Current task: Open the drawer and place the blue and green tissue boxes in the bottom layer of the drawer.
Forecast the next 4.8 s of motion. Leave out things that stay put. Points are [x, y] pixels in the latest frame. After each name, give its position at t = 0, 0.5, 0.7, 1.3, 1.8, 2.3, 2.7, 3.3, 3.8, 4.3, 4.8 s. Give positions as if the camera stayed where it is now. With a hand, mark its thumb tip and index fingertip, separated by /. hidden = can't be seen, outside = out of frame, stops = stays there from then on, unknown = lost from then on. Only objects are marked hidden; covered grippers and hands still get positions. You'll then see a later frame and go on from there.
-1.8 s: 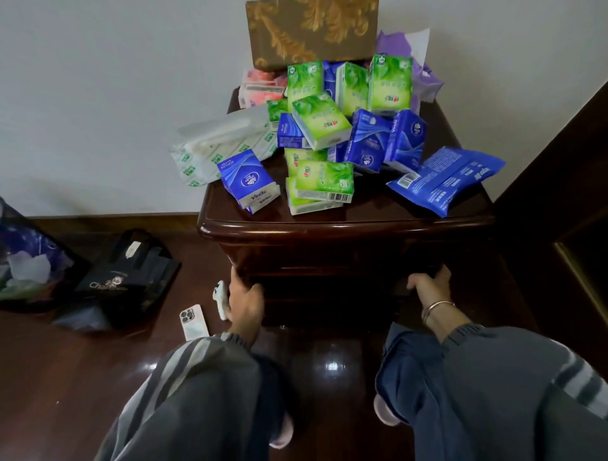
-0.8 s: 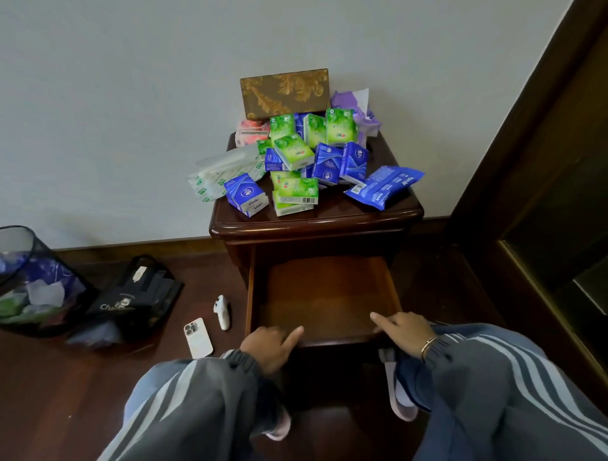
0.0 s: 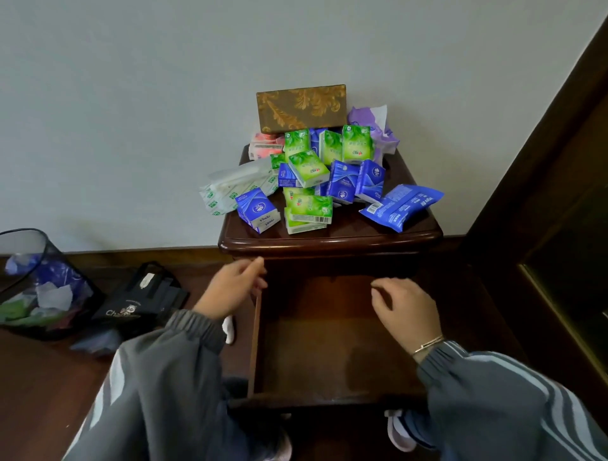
blue tissue packs: [257, 210] [262, 207] [266, 210] [250, 258] [268, 311] [267, 336] [271, 341] [294, 373] [287, 379] [280, 385] [270, 373]
green tissue packs: [310, 212] [303, 212] [302, 212] [302, 213] [308, 212] [305, 222] [307, 218] [355, 320] [354, 322] [353, 326] [306, 334]
left hand: [261, 258]/[266, 274] [262, 195]/[240, 207] [271, 199]/[255, 209] [255, 249]/[241, 241] [272, 302]/[262, 295] [273, 328]/[263, 320] [279, 335]/[270, 327] [299, 372]/[290, 341] [291, 370]/[288, 353] [273, 369]/[284, 352] [258, 335]/[256, 332]
right hand: [373, 290]/[371, 284] [303, 225]/[302, 200] [316, 215]/[300, 203] [314, 209]/[304, 211] [316, 217]/[309, 192] [306, 231]/[307, 201] [301, 234]/[319, 203] [352, 327]/[361, 313] [348, 327]/[360, 316] [349, 328]/[363, 317] [302, 340]/[307, 320]

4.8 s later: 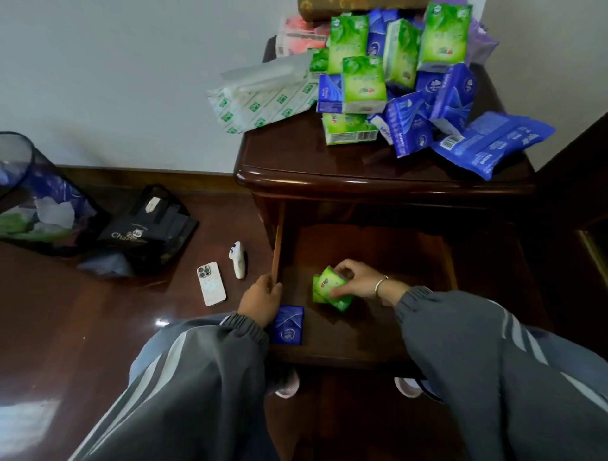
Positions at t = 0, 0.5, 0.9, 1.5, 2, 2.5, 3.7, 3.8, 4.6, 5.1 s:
green tissue packs: [332, 288] [310, 278] [312, 274] [311, 277] [293, 285] stops
green tissue packs: [446, 36] [446, 36] [446, 36] [446, 36] [446, 36] [446, 36] [446, 36] [446, 36] [446, 36] [434, 82]
left hand: [277, 283]/[273, 279] [272, 282]/[273, 271] [271, 282]/[273, 272] [272, 282]/[274, 274] [276, 281]/[277, 275] [274, 282]/[276, 275] [477, 99]/[443, 77] [476, 103]/[440, 75] [460, 122]/[437, 122] [465, 120]/[438, 121]
right hand: [327, 293]/[332, 272] [307, 283]/[318, 248] [318, 269]/[326, 257] [315, 273]/[326, 270] [297, 285]/[301, 279] [302, 268]/[310, 261] [476, 165]/[493, 133] [478, 164]/[498, 132] [472, 165]/[491, 135] [474, 165]/[491, 134]

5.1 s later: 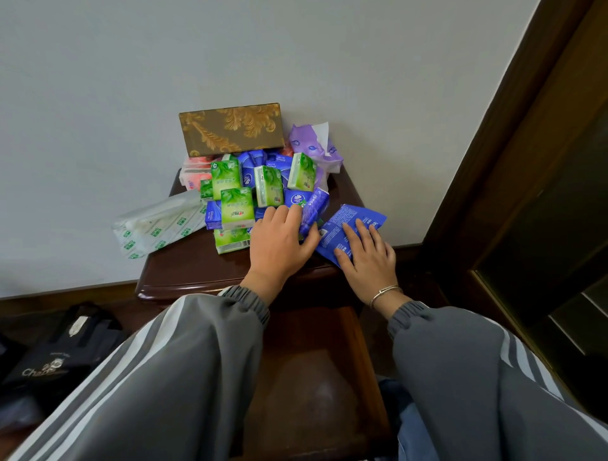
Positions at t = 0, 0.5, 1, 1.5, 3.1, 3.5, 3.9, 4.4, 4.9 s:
blue tissue packs: hidden [220, 226] [123, 265] [160, 286] [245, 414] [239, 425] [253, 421] [255, 428] [262, 411]
green tissue packs: [294, 199] [295, 223] [232, 212] [225, 237] [313, 366] [324, 359] [331, 353] [331, 352] [336, 347]
left hand: [311, 224]/[294, 227] [220, 235]/[212, 254] [112, 270]/[125, 285] [153, 289]/[169, 294] [249, 400]/[244, 408] [237, 372]/[248, 382] [247, 403]/[264, 388] [263, 418]/[261, 397] [266, 394]/[274, 375]
right hand: [338, 250]/[346, 224] [289, 223]/[317, 204] [221, 203]/[246, 183] [202, 229]/[223, 192] [309, 369]/[309, 346] [320, 360]/[321, 339] [326, 352]/[329, 335] [325, 348]/[331, 333] [330, 344]/[338, 328]

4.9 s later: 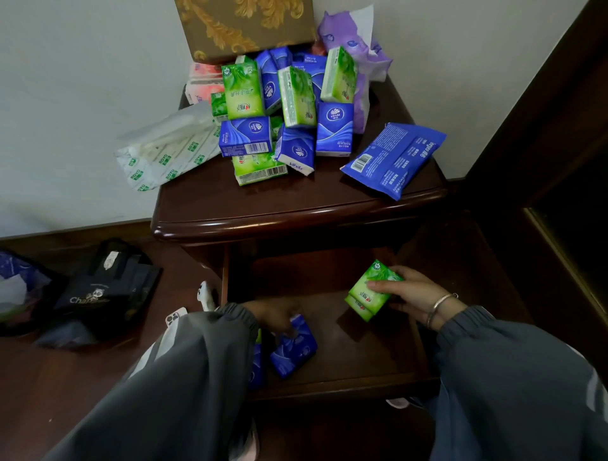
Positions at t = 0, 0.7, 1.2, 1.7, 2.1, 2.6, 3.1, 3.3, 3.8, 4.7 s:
blue tissue packs: [294, 347] [293, 349] [292, 358] [289, 367] [278, 367] [278, 360] stops
green tissue packs: [373, 290] [372, 292] [371, 291] [371, 291] [372, 291] [334, 300] [277, 309] [280, 312] [277, 316] [274, 322]
left hand: [297, 332]/[304, 313] [299, 331]/[309, 323] [300, 346]/[304, 333] [281, 361]/[310, 346] [274, 355]/[294, 338] [236, 313]/[242, 297] [218, 333]/[222, 333] stops
right hand: [367, 286]/[375, 270] [364, 287]/[372, 272] [364, 286]/[371, 271] [364, 286]/[372, 272] [365, 287]/[372, 272] [326, 300]/[335, 278] [270, 313]/[276, 290] [274, 314]/[280, 296] [279, 304]/[288, 291] [279, 314]/[276, 296]

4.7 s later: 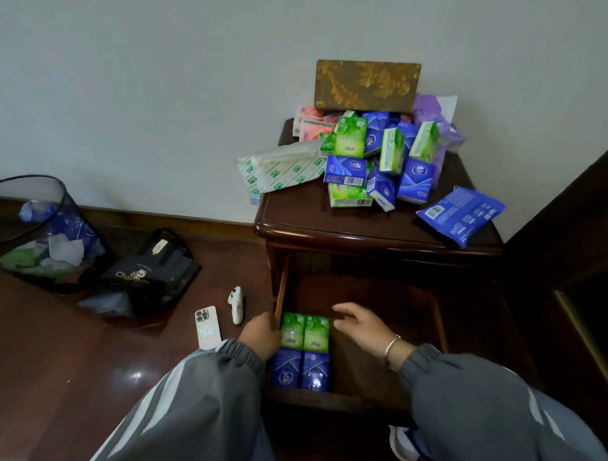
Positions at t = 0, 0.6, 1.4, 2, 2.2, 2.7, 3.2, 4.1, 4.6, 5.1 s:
blue tissue packs: [346, 171] [346, 171] [349, 172] [382, 189] [394, 191] [433, 180] [425, 193] [337, 162] [302, 194] [303, 194]
green tissue packs: [391, 151] [391, 151] [391, 151] [391, 151] [391, 151] [391, 151] [391, 151] [391, 151] [391, 151] [402, 159]
left hand: [274, 326]/[273, 328] [319, 215]/[315, 202] [358, 176]/[334, 162] [377, 185]/[375, 183] [392, 188]/[390, 185] [439, 178]/[436, 157] [431, 195]/[436, 162] [341, 146]/[322, 146] [300, 181]/[287, 190] [300, 181]/[289, 188]
right hand: [334, 323]/[331, 308] [426, 231]/[440, 208] [430, 231]/[441, 210] [429, 233]/[439, 214] [428, 235]/[439, 214] [426, 236]/[443, 204] [426, 235]/[442, 205] [427, 237]/[441, 208] [429, 198]/[438, 183] [394, 164]/[408, 166]

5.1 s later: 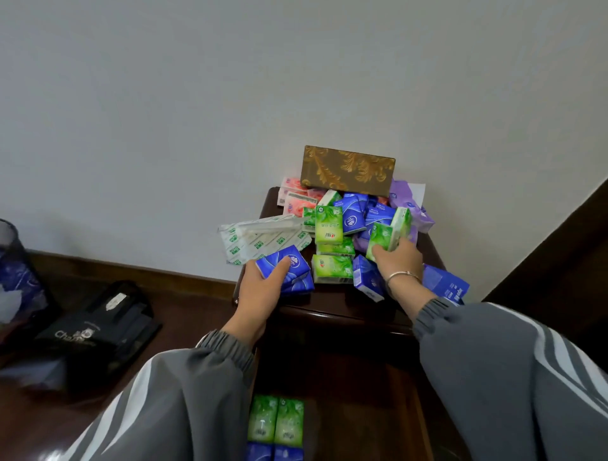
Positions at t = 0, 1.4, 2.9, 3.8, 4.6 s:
blue tissue packs: [287, 270] [286, 271] [323, 460] [265, 392] [276, 402]
green tissue packs: [382, 240] [448, 209] [362, 451] [325, 417] [316, 415]
left hand: [286, 257]/[274, 261] [285, 258]/[275, 262] [334, 445]/[335, 443] [270, 374]/[270, 375] [283, 382]/[279, 381]
right hand: [375, 245]/[387, 246] [443, 210]/[436, 201] outside/[352, 426] [330, 428]/[337, 401] [323, 416]/[331, 383]

